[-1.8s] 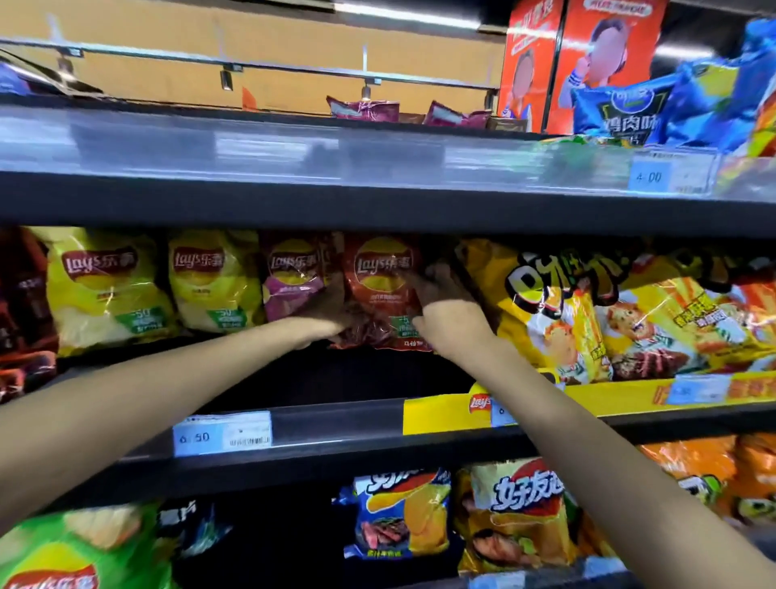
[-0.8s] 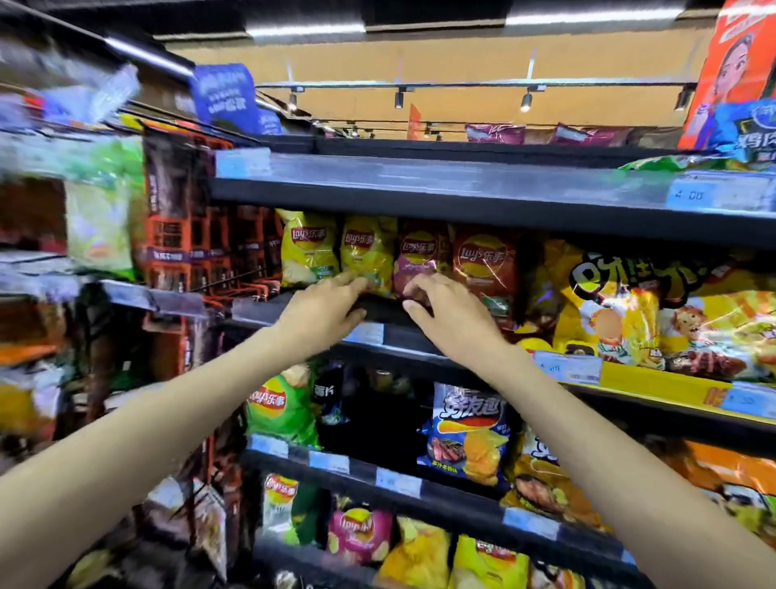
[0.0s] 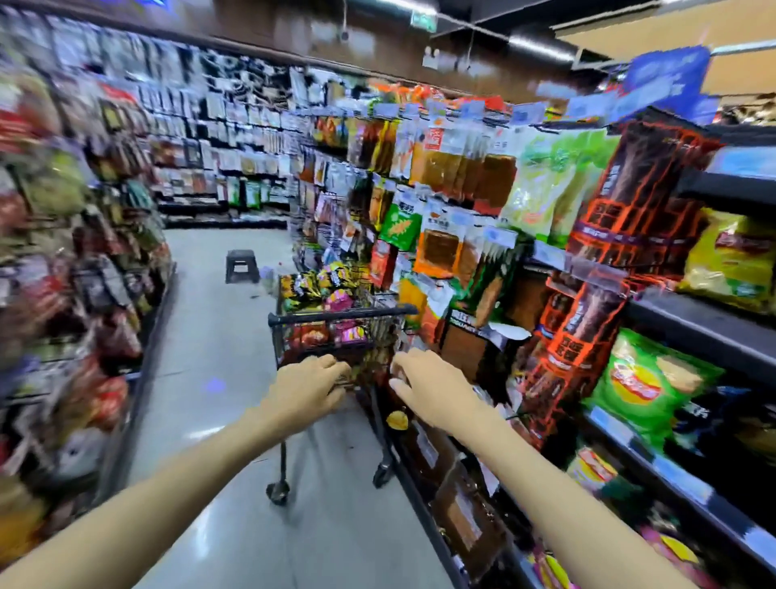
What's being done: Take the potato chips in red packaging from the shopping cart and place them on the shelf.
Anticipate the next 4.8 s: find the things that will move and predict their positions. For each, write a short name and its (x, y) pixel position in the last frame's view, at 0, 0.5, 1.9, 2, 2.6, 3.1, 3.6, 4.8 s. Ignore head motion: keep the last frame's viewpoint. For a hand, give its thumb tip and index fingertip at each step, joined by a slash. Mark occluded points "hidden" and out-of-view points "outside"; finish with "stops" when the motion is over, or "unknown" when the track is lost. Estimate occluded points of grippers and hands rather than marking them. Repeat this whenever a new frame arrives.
red Lay's chip bag: (309, 334) (309, 334) (309, 334) (309, 334) (309, 334) (309, 334) (301, 335) (326, 287)
left hand: (345, 388)/(348, 371) (123, 384)/(133, 368) (185, 248)/(188, 246) (192, 248)/(196, 246) (278, 260)/(283, 260) (297, 295)/(304, 297) (295, 316)/(309, 315) (314, 273)/(329, 277)
right hand: (390, 373)/(397, 365) (181, 367)/(190, 357) (211, 246)/(214, 246) (217, 248)/(221, 249) (294, 271)/(297, 273) (313, 302)/(316, 308) (305, 323)/(318, 334) (316, 261)/(324, 273)

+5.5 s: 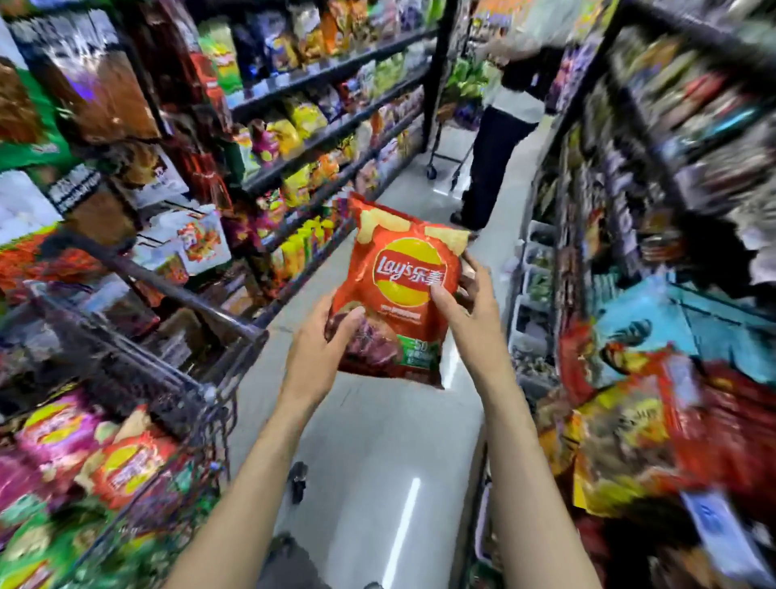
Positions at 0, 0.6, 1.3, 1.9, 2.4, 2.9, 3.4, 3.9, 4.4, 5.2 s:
red Lay's chip bag: (398, 295) (504, 252) (460, 142) (438, 79) (387, 28) outside outside outside outside outside
left hand: (362, 310)/(360, 293) (480, 243)/(473, 238) (442, 130)/(439, 127) (429, 76)/(420, 76) (378, 31)/(369, 29) outside outside outside outside (287, 12)/outside
right hand: (431, 281)/(456, 249) (535, 238)/(561, 220) (477, 123)/(492, 112) (450, 62)/(459, 52) (398, 19)/(404, 7) outside outside outside outside outside

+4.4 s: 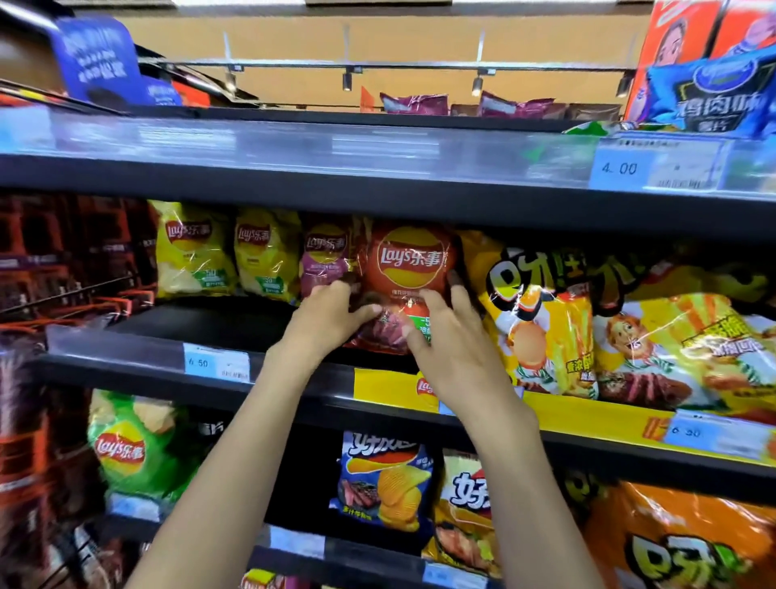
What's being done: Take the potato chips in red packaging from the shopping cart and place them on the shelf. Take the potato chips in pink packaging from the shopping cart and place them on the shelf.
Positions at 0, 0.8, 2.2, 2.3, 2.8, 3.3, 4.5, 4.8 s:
left hand: (380, 307)/(351, 310) outside unknown
right hand: (409, 318)/(423, 282) outside unknown

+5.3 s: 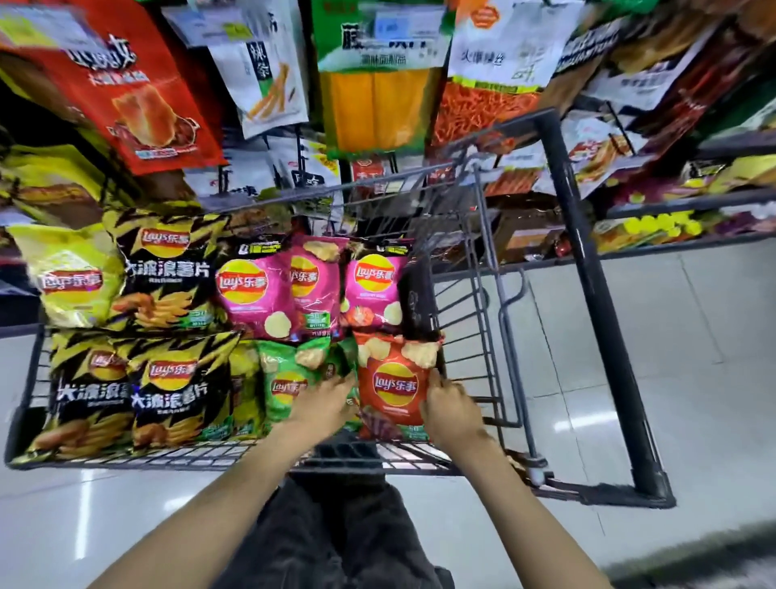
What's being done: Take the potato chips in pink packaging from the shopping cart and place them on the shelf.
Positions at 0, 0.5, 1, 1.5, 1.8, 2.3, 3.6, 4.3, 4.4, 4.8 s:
red Lay's chip bag: (395, 386) (385, 384) (362, 343) (349, 311) (491, 375) outside outside outside outside outside
left hand: (356, 405)/(354, 374) (390, 408)/(352, 377) (360, 368)/(335, 328) (319, 342)/(318, 268) (428, 394)/(441, 318) outside outside outside outside outside
right hand: (428, 396)/(436, 369) (415, 383)/(423, 342) (388, 345)/(408, 301) (366, 309)/(426, 259) (560, 408)/(642, 365) outside outside outside outside outside

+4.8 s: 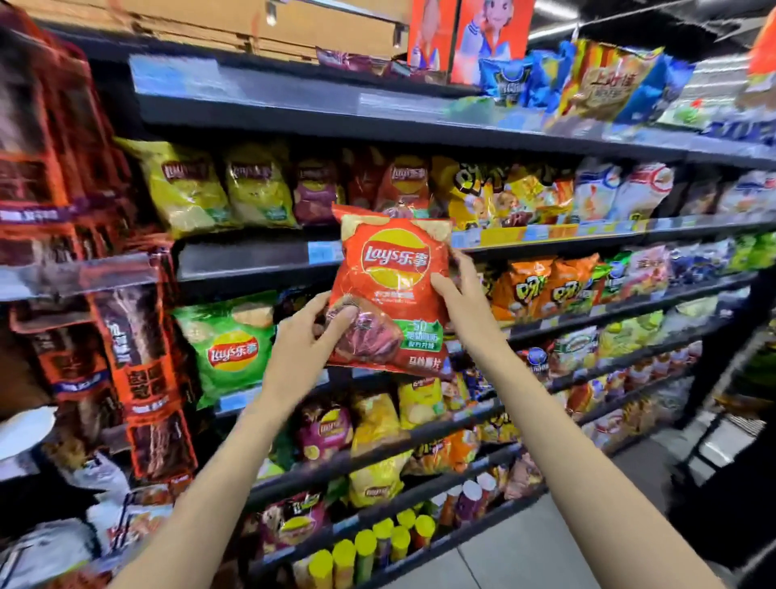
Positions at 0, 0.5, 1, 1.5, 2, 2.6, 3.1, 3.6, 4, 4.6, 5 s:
red Lay's chip bag: (392, 291) (381, 189) (412, 182) (420, 182) (442, 181) (449, 186) hidden hidden hidden hidden hidden
left hand: (356, 308)/(356, 300) (353, 189)/(353, 194) (385, 189)/(383, 188) (383, 207)/(366, 183) (397, 217)/(377, 183) (307, 371)/(297, 338) outside unknown
right hand: (434, 267)/(446, 243) (415, 189)/(429, 168) (424, 202)/(436, 166) (425, 213)/(428, 168) (444, 209)/(445, 175) (359, 321)/(339, 298) outside unknown

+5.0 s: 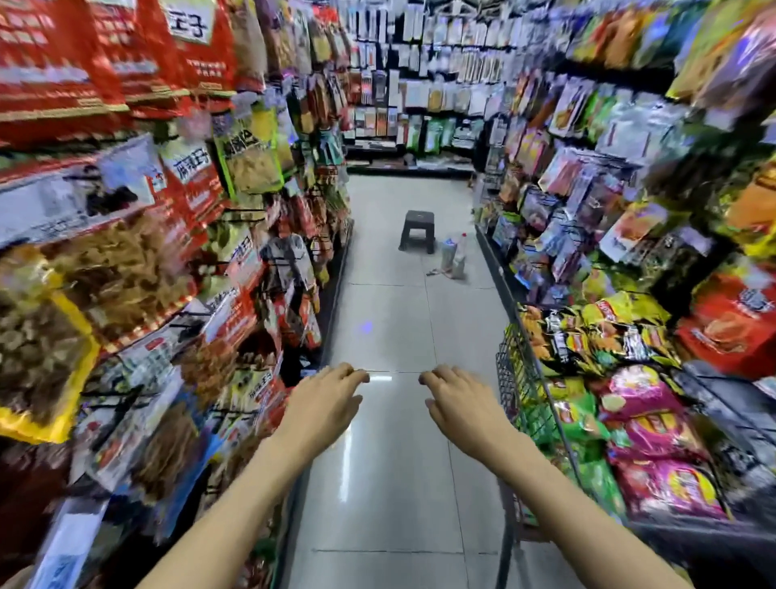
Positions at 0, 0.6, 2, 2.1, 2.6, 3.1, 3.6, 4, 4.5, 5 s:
pink Lay's chip bag: (638, 390) (638, 390) (638, 390) (631, 391) (627, 400) (643, 411) (702, 408) outside outside hidden
left hand: (356, 405)/(363, 384) (453, 292)/(459, 284) (621, 359)/(627, 358) (621, 362)/(622, 359) (611, 381)/(615, 372) (622, 384)/(634, 381) (663, 371)/(695, 375) (752, 390)/outside outside unknown
right hand: (432, 402)/(427, 385) (507, 312)/(506, 303) (654, 392)/(662, 401) (655, 393)/(664, 406) (646, 387)/(671, 412) (659, 397)/(688, 427) (709, 373)/(736, 414) outside outside unknown

